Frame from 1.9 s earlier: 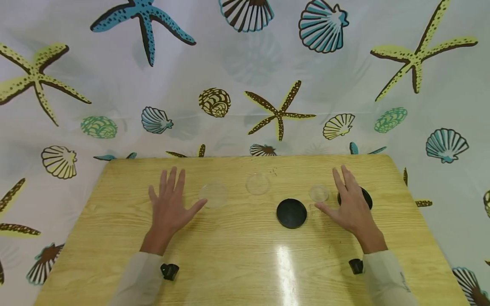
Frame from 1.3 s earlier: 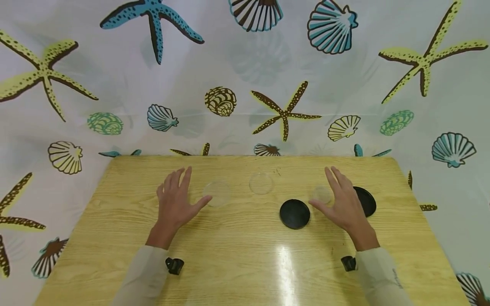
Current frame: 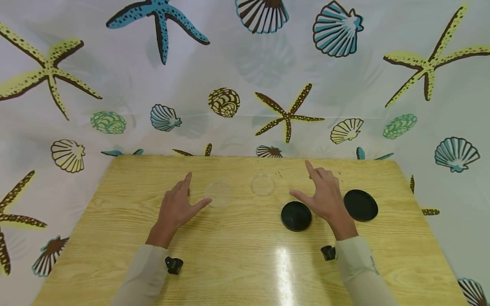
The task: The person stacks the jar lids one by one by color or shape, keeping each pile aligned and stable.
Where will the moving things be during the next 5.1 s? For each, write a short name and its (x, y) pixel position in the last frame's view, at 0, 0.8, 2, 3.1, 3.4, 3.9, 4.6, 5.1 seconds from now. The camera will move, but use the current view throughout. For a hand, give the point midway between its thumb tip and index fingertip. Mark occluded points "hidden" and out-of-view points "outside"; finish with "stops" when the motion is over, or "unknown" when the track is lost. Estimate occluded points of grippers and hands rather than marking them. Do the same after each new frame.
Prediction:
left hand: (193, 183) (191, 184) (192, 187) (194, 189) (196, 190) (197, 191) stops
right hand: (280, 175) (270, 173) (250, 173) (230, 179) (226, 182) (220, 188) stops

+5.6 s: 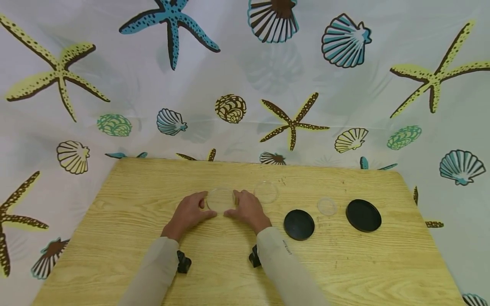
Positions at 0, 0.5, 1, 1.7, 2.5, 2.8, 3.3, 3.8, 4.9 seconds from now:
large clear plastic lid: (220, 201) (221, 201) (221, 201) (222, 199) (224, 199) (225, 200) (229, 203) (231, 207) (239, 219)
left hand: (204, 201) (205, 202) (205, 202) (204, 199) (205, 198) (207, 199) (211, 201) (212, 205) (219, 214)
right hand: (219, 196) (219, 196) (219, 196) (219, 195) (221, 197) (223, 198) (226, 199) (228, 202) (238, 218)

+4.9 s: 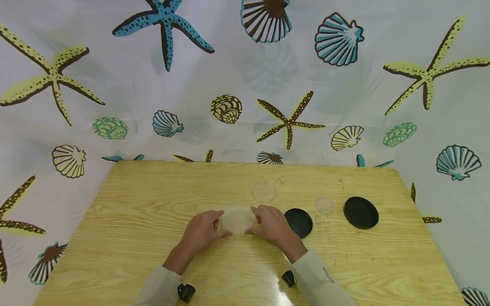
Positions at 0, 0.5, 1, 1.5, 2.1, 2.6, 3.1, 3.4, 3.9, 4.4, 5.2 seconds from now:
large clear plastic lid: (237, 219) (240, 225) (242, 229) (243, 231) stops
left hand: (217, 215) (220, 221) (220, 232) (220, 232) (221, 234) (221, 235) (221, 236) (221, 236) (221, 237) (221, 236) (223, 225)
right hand: (236, 219) (238, 224) (240, 230) (240, 229) (242, 231) (241, 233) (242, 234) (242, 235) (243, 235) (243, 235) (243, 231)

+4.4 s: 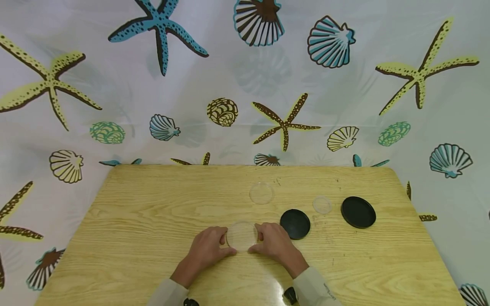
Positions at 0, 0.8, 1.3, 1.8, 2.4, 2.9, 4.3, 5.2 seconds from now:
left hand: (219, 238) (221, 227) (221, 220) (222, 212) (223, 205) (224, 201) (229, 190) (234, 188)
right hand: (240, 237) (241, 232) (241, 222) (245, 215) (250, 207) (252, 203) (259, 191) (259, 187)

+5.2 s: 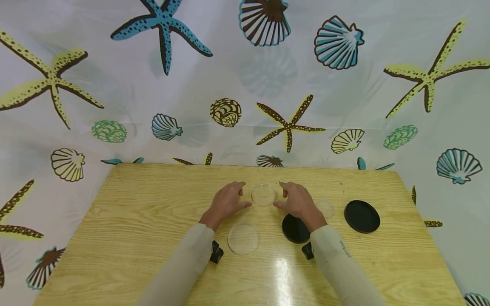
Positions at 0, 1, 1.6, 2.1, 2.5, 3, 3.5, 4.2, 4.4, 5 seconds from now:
left hand: (236, 189) (241, 190) (242, 195) (242, 197) (242, 197) (243, 197) (243, 197) (244, 197) (244, 195) (244, 191)
right hand: (261, 189) (259, 189) (258, 193) (259, 198) (259, 198) (257, 197) (257, 198) (257, 197) (257, 195) (257, 191)

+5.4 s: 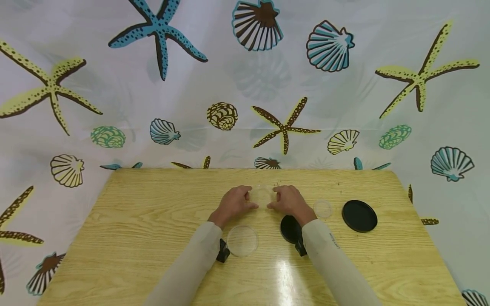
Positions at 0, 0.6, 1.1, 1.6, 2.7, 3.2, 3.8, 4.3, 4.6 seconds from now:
medium clear plastic lid: (262, 196) (260, 197) (258, 199) (256, 201) (251, 207) (249, 211) (246, 217) (244, 221) (242, 223)
left hand: (242, 194) (241, 195) (238, 195) (236, 197) (231, 203) (229, 208) (225, 213) (223, 217) (223, 218)
right hand: (255, 193) (253, 194) (251, 194) (249, 197) (246, 204) (243, 208) (240, 212) (238, 217) (238, 219)

